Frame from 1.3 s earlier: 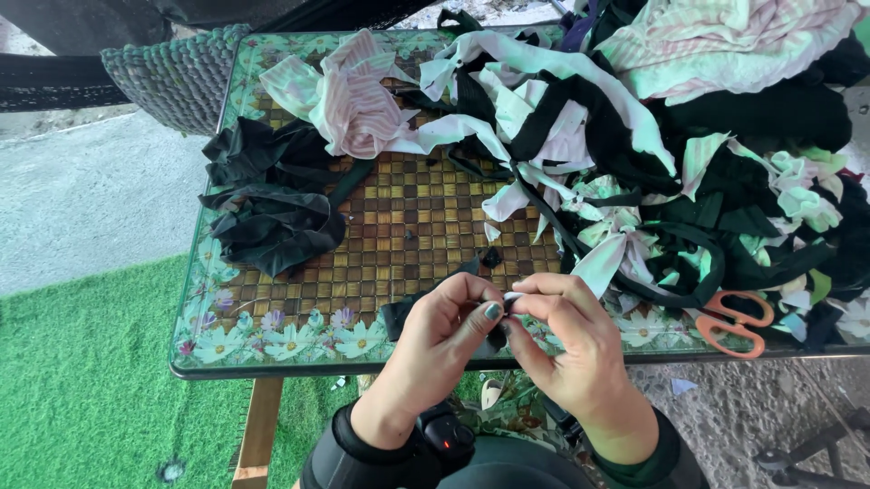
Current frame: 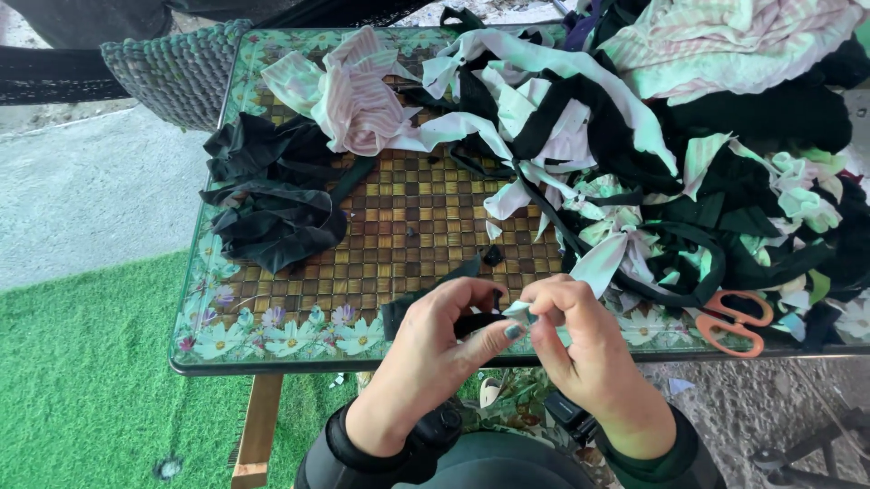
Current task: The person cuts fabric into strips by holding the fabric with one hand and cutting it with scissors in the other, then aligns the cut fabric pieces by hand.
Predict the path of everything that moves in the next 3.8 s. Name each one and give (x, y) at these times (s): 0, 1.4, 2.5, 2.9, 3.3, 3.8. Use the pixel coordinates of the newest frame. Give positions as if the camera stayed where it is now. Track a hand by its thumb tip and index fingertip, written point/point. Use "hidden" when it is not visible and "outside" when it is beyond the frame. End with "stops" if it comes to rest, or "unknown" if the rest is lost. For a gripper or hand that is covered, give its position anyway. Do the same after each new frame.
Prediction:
orange-handled scissors: (723, 319) (723, 319) (723, 319) (725, 316) (729, 343) hidden
black fabric strip: (469, 323) (444, 283) (462, 276) (457, 286) (453, 280) (449, 283)
pale pink fabric strip: (598, 265) (596, 273) (548, 259) (542, 260) (523, 286) (504, 287)
left hand: (514, 323)/(500, 286) (491, 304)/(486, 306) (458, 293)/(452, 289) (437, 286)/(431, 292) (411, 268)/(414, 273) (401, 264)/(392, 257)
right hand: (533, 319)/(540, 304) (504, 361)/(521, 349) (758, 346)/(774, 325) (731, 343)/(745, 320) (732, 374)/(747, 342) unknown

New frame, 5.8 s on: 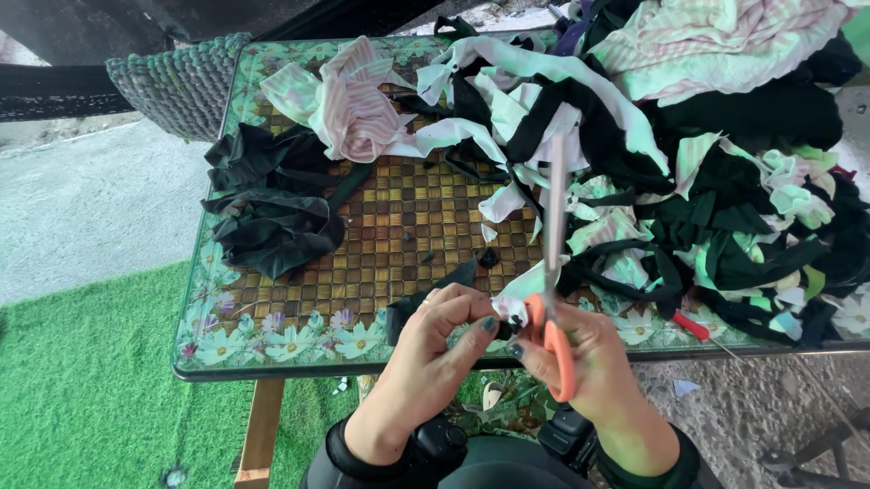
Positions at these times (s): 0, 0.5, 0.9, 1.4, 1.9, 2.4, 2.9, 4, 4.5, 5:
orange-handled scissors: (551, 299) (566, 302) (572, 308) (529, 349) (506, 350) (504, 351) (507, 348) (515, 348) (706, 292) (758, 238)
black fabric strip: (442, 283) (432, 291) (429, 293) (454, 282) (448, 283) (449, 283) (453, 280) (454, 279) (399, 314) (370, 283)
pale pink fabric strip: (523, 289) (529, 287) (531, 294) (521, 295) (520, 297) (520, 297) (522, 296) (526, 293) (451, 259) (421, 296)
left hand: (497, 334)/(495, 324) (499, 335)/(491, 331) (513, 350)/(498, 334) (460, 308)/(451, 296) (466, 309)/(454, 301) (472, 308)/(457, 303) (477, 310)/(464, 305) (468, 302)/(457, 295) (315, 259)/(309, 243) (381, 272)/(390, 245)
right hand: (524, 347)/(519, 324) (532, 349)/(532, 337) (538, 348)/(543, 340) (521, 408)/(511, 369) (500, 416)/(506, 390) (497, 410)/(506, 394) (501, 401)/(512, 392) (521, 396)/(523, 393) (689, 334)/(689, 343) (750, 272)/(771, 255)

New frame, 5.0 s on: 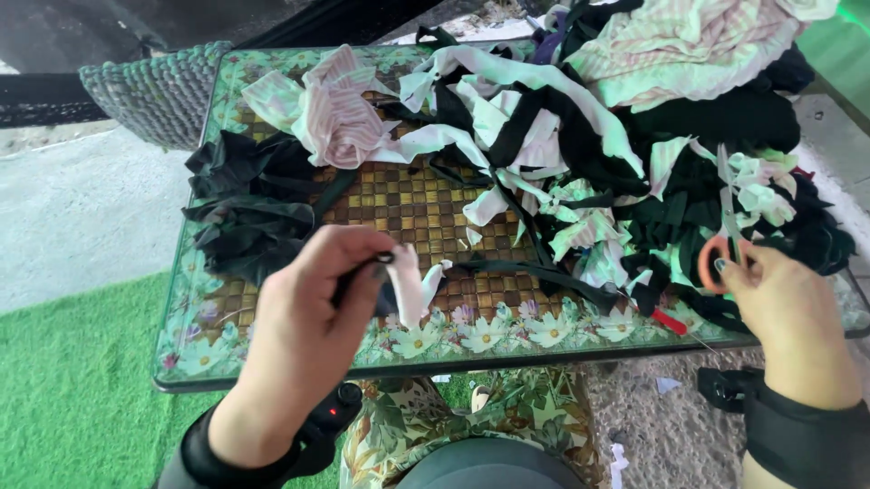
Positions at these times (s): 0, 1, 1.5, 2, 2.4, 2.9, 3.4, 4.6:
black fabric strip: (360, 283) (447, 270) (542, 197) (508, 179) (515, 232) (510, 263) (539, 250) (546, 230)
pale pink fabric strip: (411, 292) (537, 294) (596, 243) (647, 199) (686, 165) stops
left hand: (371, 272)/(379, 245) (473, 283)/(481, 248) (382, 289)/(379, 274) (309, 292)/(314, 273) (417, 355)/(426, 335) (434, 373)/(424, 366) (282, 188)/(283, 187) outside
right hand: (724, 266)/(743, 249) (560, 269)/(542, 262) unknown

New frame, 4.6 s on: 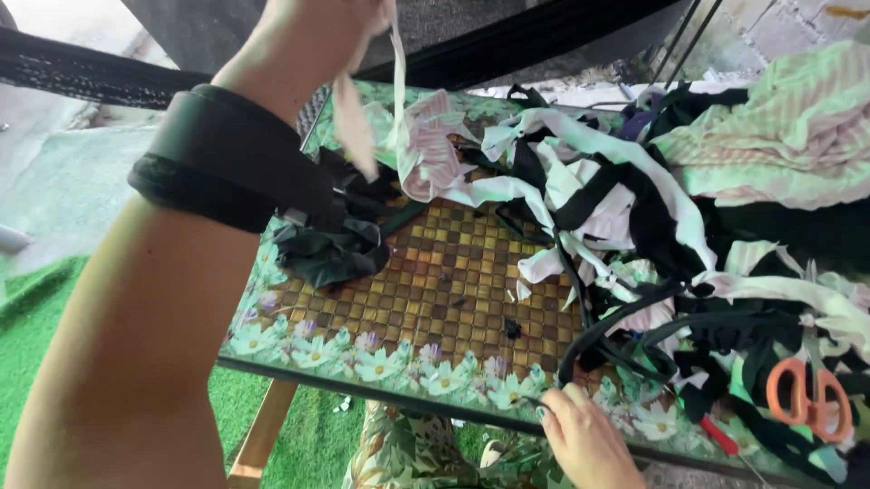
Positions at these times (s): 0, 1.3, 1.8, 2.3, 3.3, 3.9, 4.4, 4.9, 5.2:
black fabric strip: (608, 321) (613, 328) (614, 338) (593, 344) (689, 380) (587, 354) (566, 420) (558, 412) (552, 394)
narrow pink striped fabric strip: (367, 95) (289, 287) stops
wide pink striped fabric strip: hidden (435, 130) (422, 146) (389, 189) (301, 226) (396, 309) (426, 301) stops
left hand: (384, 40)/(388, 27) (460, 163)/(453, 160) unknown
right hand: (546, 419)/(546, 405) (550, 410)/(556, 406) (551, 417)/(557, 409) (588, 416)/(583, 401) (842, 337)/(828, 331) (557, 348)/(553, 333) (586, 358)/(571, 348) (562, 364)/(561, 361) (552, 380)/(544, 367)

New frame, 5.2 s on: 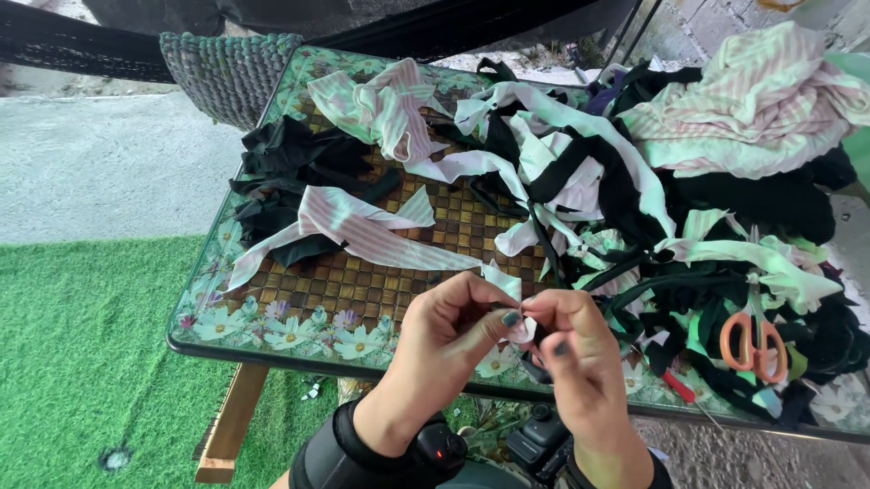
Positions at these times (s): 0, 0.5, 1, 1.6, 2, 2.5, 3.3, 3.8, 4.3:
black fabric strip: (541, 340) (541, 356) (556, 317) (532, 340) (556, 308) (554, 333) (564, 302) stops
left hand: (515, 321)/(512, 312) (512, 354)/(520, 347) (501, 334)/(502, 325) (491, 312)/(499, 313) (520, 378)/(530, 363) (514, 361)/(517, 348) (509, 360)/(505, 350) (507, 341)/(515, 331) (509, 343)/(516, 329)
right hand: (541, 326)/(532, 316) (546, 311)/(540, 315) (523, 360)/(531, 332) (531, 376)/(527, 371) (545, 358)/(548, 352) (537, 373)/(547, 343) (535, 348)/(533, 333) (532, 351)/(535, 334) (535, 336)/(539, 326)

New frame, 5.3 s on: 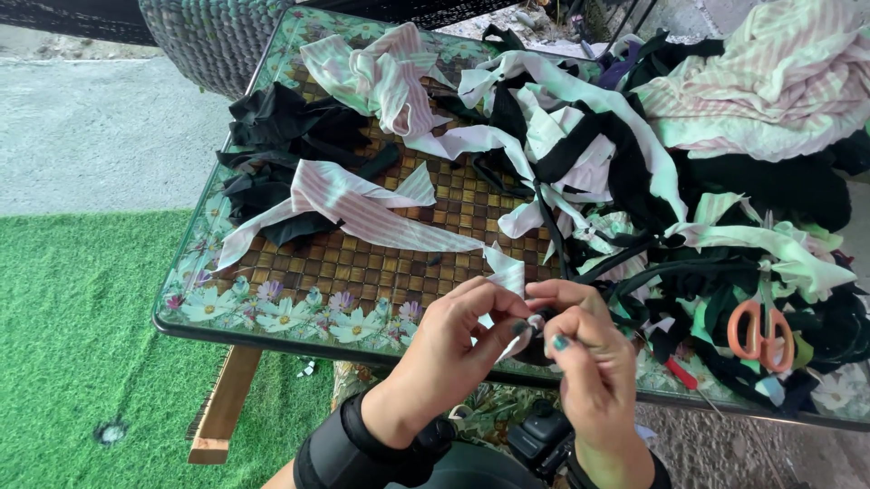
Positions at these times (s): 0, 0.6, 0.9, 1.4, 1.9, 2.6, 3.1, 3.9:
right hand: (554, 337)/(546, 340) (540, 321)/(551, 312) (536, 332)/(544, 315) (534, 328)/(541, 309) (541, 316)/(551, 310) (543, 324)/(542, 315) (551, 321)/(550, 314) (548, 321)/(551, 312)

